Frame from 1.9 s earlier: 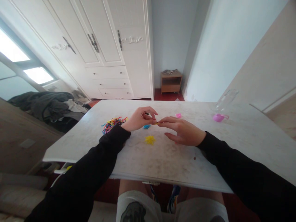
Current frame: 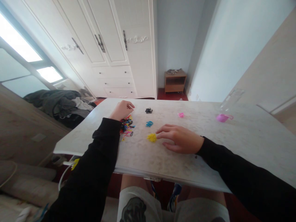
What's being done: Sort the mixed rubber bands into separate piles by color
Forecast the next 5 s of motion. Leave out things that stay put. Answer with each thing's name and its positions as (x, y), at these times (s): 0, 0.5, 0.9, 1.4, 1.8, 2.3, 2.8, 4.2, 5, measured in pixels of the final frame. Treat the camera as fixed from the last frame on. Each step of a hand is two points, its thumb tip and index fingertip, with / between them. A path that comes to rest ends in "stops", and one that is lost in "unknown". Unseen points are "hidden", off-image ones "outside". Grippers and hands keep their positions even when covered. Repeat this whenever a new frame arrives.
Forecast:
red rubber band: hidden hidden hidden (154, 113) (155, 114) (175, 111) (170, 114) stops
yellow rubber band: hidden hidden hidden hidden hidden (175, 112) (169, 115) (169, 113) (162, 128)
left hand: (133, 111)/(134, 110) (131, 116)/(135, 112) (140, 109)/(141, 105) (155, 114)/(152, 110) (158, 116)/(153, 112) (178, 111)/(171, 107) (171, 113)/(166, 108) (172, 113)/(167, 109) (163, 129)/(164, 122)
right hand: (164, 144)/(155, 141) (164, 144)/(156, 142) (163, 142)/(158, 141) (164, 134)/(158, 128) (166, 130)/(161, 125) (179, 109)/(176, 113) (171, 118)/(170, 118) (173, 117)/(173, 120) (176, 117)/(177, 121)

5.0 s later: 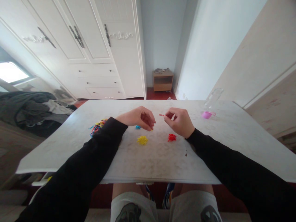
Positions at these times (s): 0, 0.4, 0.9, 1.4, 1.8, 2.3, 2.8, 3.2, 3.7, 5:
red rubber band: (161, 115) (161, 115) (160, 117) (169, 131) (169, 133) (170, 135) hidden hidden hidden hidden
yellow rubber band: (152, 130) (146, 138) hidden hidden hidden hidden hidden hidden hidden hidden
left hand: (154, 131)/(154, 124) (146, 140)/(151, 136) (145, 138)/(152, 134) (151, 131)/(151, 131) (151, 131)/(151, 131) (152, 131)/(152, 131) (153, 127)/(152, 127) (148, 99)/(143, 105) (120, 135)/(117, 135) (125, 138)/(126, 138)
right hand: (166, 118)/(166, 121) (166, 118)/(166, 121) (165, 119)/(165, 122) (172, 131)/(176, 132) (173, 132)/(177, 133) (173, 132)/(169, 134) (173, 131)/(172, 133) (171, 132)/(171, 133) stops

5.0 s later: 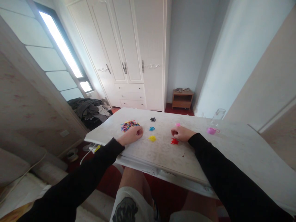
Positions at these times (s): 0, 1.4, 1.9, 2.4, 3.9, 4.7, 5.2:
black rubber band: hidden (155, 124) (154, 125) (152, 119) hidden hidden hidden
left hand: (141, 135)/(141, 135) (156, 125)/(154, 122) (156, 126)/(154, 124) (152, 119)/(149, 119) (148, 122)/(150, 121) (139, 114)/(141, 113) (136, 127)/(139, 126)
right hand: (175, 138)/(175, 138) (163, 133)/(157, 126) (161, 136)/(154, 127) (161, 135)/(156, 129) (160, 140)/(153, 137) (162, 139)/(158, 139) (163, 137)/(160, 138)

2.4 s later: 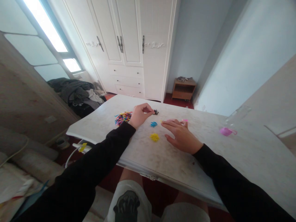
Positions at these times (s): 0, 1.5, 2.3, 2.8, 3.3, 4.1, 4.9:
left hand: (156, 113)/(152, 113) (150, 115)/(152, 114) (139, 105)/(141, 104) (134, 121)/(138, 120) (133, 121)/(136, 120) (132, 121)/(136, 119) (134, 116)/(138, 118)
right hand: (166, 135)/(160, 126) (165, 141)/(157, 136) (168, 139)/(163, 140) (169, 138)/(165, 138) (169, 137)/(166, 139) (168, 139)/(166, 141) (168, 140)/(166, 143)

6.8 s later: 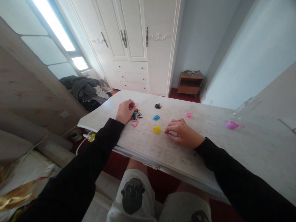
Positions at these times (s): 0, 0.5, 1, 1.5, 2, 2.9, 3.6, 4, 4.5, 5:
black rubber band: hidden hidden hidden hidden hidden (164, 118) (161, 107) (159, 106) (157, 102) (156, 104)
left hand: (134, 108)/(135, 107) (132, 107)/(135, 105) (138, 108)/(140, 109) (139, 110)/(142, 113) (137, 106)/(139, 107) (165, 119)/(162, 114) (163, 107)/(158, 104) (161, 105)/(157, 102) (159, 101)/(157, 100) (160, 103)/(156, 103)
right hand: (169, 134)/(167, 137) (169, 134)/(167, 138) (169, 135)/(167, 138) (169, 135)/(167, 138) (169, 134)/(167, 138) (171, 127)/(165, 123) (166, 133)/(158, 128) (165, 137)/(155, 131) (165, 134)/(160, 132) (165, 136)/(160, 136)

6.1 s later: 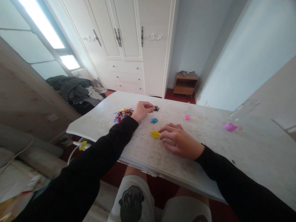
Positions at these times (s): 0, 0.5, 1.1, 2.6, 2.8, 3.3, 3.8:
left hand: (158, 108)/(154, 108) (154, 110)/(155, 107) (149, 110)/(152, 106) (131, 110)/(135, 107) (132, 109)/(136, 106) (132, 110)/(136, 107) (134, 103)/(137, 103)

